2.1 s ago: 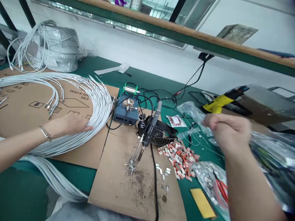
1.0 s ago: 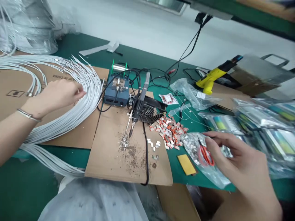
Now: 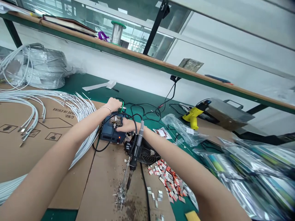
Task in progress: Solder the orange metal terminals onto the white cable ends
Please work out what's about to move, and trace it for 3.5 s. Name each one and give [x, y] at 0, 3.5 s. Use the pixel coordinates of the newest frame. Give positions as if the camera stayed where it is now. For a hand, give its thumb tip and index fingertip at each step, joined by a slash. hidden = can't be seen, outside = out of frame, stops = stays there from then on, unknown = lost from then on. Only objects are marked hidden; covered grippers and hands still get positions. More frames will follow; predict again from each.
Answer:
green solder wire spool: [119, 107] outside
metal spool axle rod: [125, 108] outside
left hand: [119, 110]/[119, 106] outside

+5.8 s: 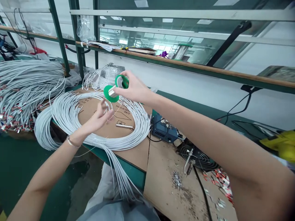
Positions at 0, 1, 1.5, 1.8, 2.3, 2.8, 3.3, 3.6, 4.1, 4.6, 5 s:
green solder wire spool: [116, 88] [148, 59] [186, 20] [160, 87] [170, 85] [241, 61] [210, 104] [216, 86] [227, 76] [221, 50] [203, 46]
left hand: [112, 110]/[112, 101] [120, 93]/[121, 98] [131, 79]/[134, 88] [133, 60]/[131, 69] [138, 80]/[137, 87] [169, 84]/[164, 92] [188, 89]/[182, 93] [193, 99]/[203, 100] [207, 85]/[223, 79] [164, 105]/[163, 107] [130, 106]/[128, 109]
right hand: [113, 93]/[116, 80] [160, 48]/[141, 71] [198, 9]/[174, 37] [172, 61]/[160, 78] [185, 69]/[165, 84] [267, 39]/[218, 69] [218, 94]/[194, 95] [238, 70]/[213, 79] [241, 65]/[229, 75] [213, 51]/[234, 34] [200, 47]/[213, 33]

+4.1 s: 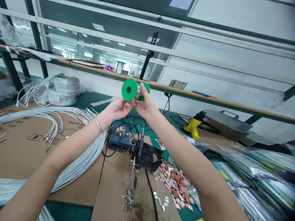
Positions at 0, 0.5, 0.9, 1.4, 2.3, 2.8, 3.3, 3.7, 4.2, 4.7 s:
green solder wire spool: [136, 91] [137, 71] [130, 67] [129, 73] stops
green solder wire spool: [120, 67] [120, 67] [120, 67] [120, 67] [118, 67] [120, 67] [104, 57] [70, 99] [83, 136] [107, 136]
left hand: [131, 98]/[138, 93] [103, 118]/[104, 120] [73, 123]/[73, 127] [72, 123]/[71, 129] [63, 121]/[65, 124] [63, 121]/[65, 125] [70, 119]/[70, 114] [79, 111]/[59, 97] [63, 132]/[81, 142] [95, 136]/[98, 143]
right hand: [141, 83]/[140, 90] [132, 71]/[140, 61] [129, 67]/[133, 58] [129, 71]/[134, 62] [116, 73]/[118, 60] [119, 68]/[120, 63] [102, 52]/[102, 48] [72, 90]/[71, 83] [80, 150]/[72, 125] [106, 133]/[106, 131]

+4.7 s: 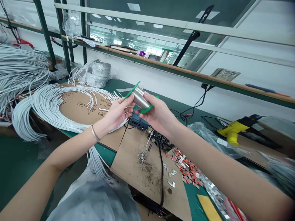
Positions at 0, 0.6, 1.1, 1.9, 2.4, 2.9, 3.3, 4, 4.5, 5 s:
green solder wire spool: [140, 98] [144, 102] [156, 97] [151, 96] [150, 96] [160, 83] [152, 93] [149, 103] stops
metal spool axle rod: [104, 110] [104, 110] [104, 110] [108, 110] [131, 86] hidden hidden hidden hidden hidden
left hand: [134, 95]/[134, 101] [134, 98]/[132, 97] [130, 114]/[135, 117] [110, 109]/[109, 107] [130, 85]/[128, 88] [160, 73]/[155, 75] [150, 93]/[148, 92] [147, 100]/[145, 99] [148, 101]/[147, 99] [147, 107]/[145, 109]
right hand: [143, 91]/[140, 96] [149, 98]/[139, 102] [160, 95]/[148, 98] [155, 91]/[148, 95] [154, 89]/[151, 94] [163, 76]/[157, 84] [151, 93]/[152, 96] [150, 103]/[150, 104] [150, 103]/[151, 105] [153, 110]/[159, 111]

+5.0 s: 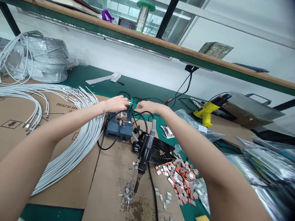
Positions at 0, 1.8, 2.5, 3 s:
left hand: [124, 109]/[122, 111] [127, 108]/[125, 104] [126, 109]/[124, 105] unknown

